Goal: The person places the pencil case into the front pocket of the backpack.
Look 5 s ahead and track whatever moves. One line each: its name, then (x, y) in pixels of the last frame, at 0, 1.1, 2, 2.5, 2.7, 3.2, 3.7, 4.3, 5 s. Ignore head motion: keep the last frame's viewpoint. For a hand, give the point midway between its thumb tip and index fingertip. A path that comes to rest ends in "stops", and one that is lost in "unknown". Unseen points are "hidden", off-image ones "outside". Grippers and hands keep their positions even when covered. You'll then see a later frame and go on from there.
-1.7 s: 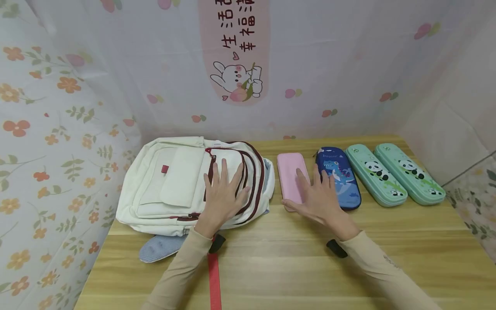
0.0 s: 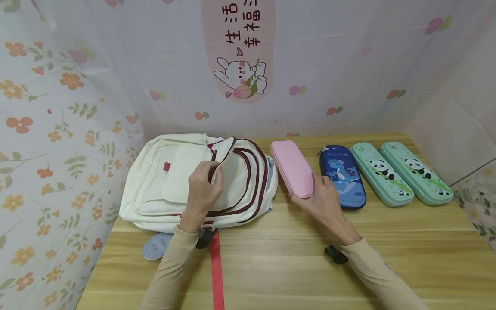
pink pencil case: (293, 170) (231, 187) (218, 190) stops
left hand: (221, 166) (201, 161) (196, 163) (196, 164) (198, 164) (207, 166) stops
right hand: (305, 184) (247, 189) (226, 189) (230, 184) (244, 179) (296, 171) (335, 179) (347, 189) (350, 186)

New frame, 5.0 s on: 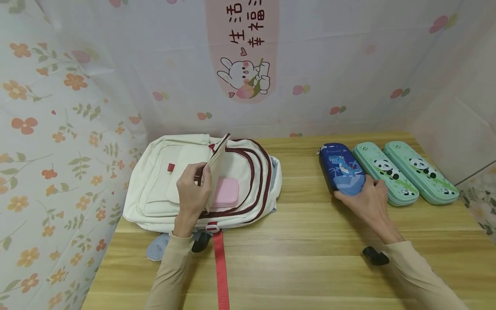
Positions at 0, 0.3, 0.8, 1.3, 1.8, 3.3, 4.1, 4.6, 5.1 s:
dark blue dinosaur pencil case: (342, 171) (341, 170) (331, 165) (302, 162) (268, 168) (232, 162) (230, 163) (237, 164) (237, 164)
left hand: (209, 166) (208, 167) (210, 166) (209, 166) (210, 166) (209, 166) (213, 168) (218, 170) (223, 172)
right hand: (355, 186) (355, 185) (345, 178) (319, 175) (288, 177) (246, 161) (236, 162) (258, 160) (289, 162)

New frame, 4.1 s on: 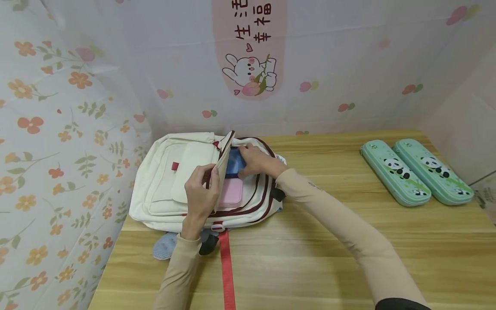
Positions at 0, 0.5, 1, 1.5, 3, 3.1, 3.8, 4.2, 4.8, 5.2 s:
mint green panda pencil case: (396, 172) (396, 172) (396, 172) (396, 172) (392, 169) (393, 168) (356, 162) (332, 164) (294, 177) (273, 183)
left hand: (219, 167) (223, 169) (228, 172) (229, 172) (228, 172) stops
right hand: (241, 160) (264, 159) (295, 161) (338, 164) (414, 191) (414, 190) (380, 180) (356, 180) (320, 188) (302, 189)

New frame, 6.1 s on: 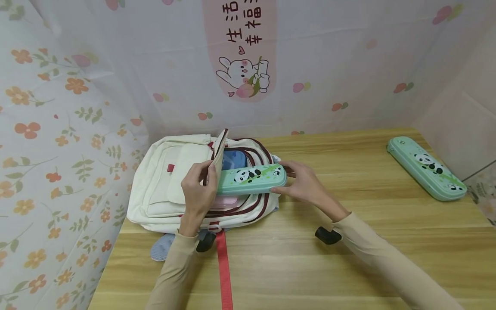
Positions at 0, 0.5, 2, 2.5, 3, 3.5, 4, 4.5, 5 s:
mint green panda pencil case: (247, 179) (238, 179) (230, 182) stops
right hand: (278, 178) (262, 177) (252, 178) (285, 168) (337, 154) (388, 151) (431, 164) (441, 174) (452, 190)

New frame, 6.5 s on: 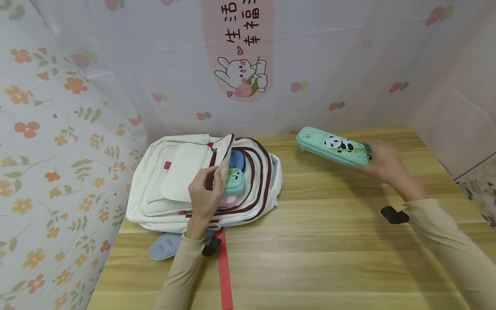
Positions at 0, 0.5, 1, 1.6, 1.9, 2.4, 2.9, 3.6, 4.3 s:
mint green panda pencil case: (334, 146) (304, 150) (270, 154) (253, 153) (251, 152) (245, 152) (242, 153) (234, 154) (236, 155)
right hand: (360, 157) (328, 158) (297, 157) (278, 153) (279, 151) (271, 151) (266, 150) (242, 154) (240, 155)

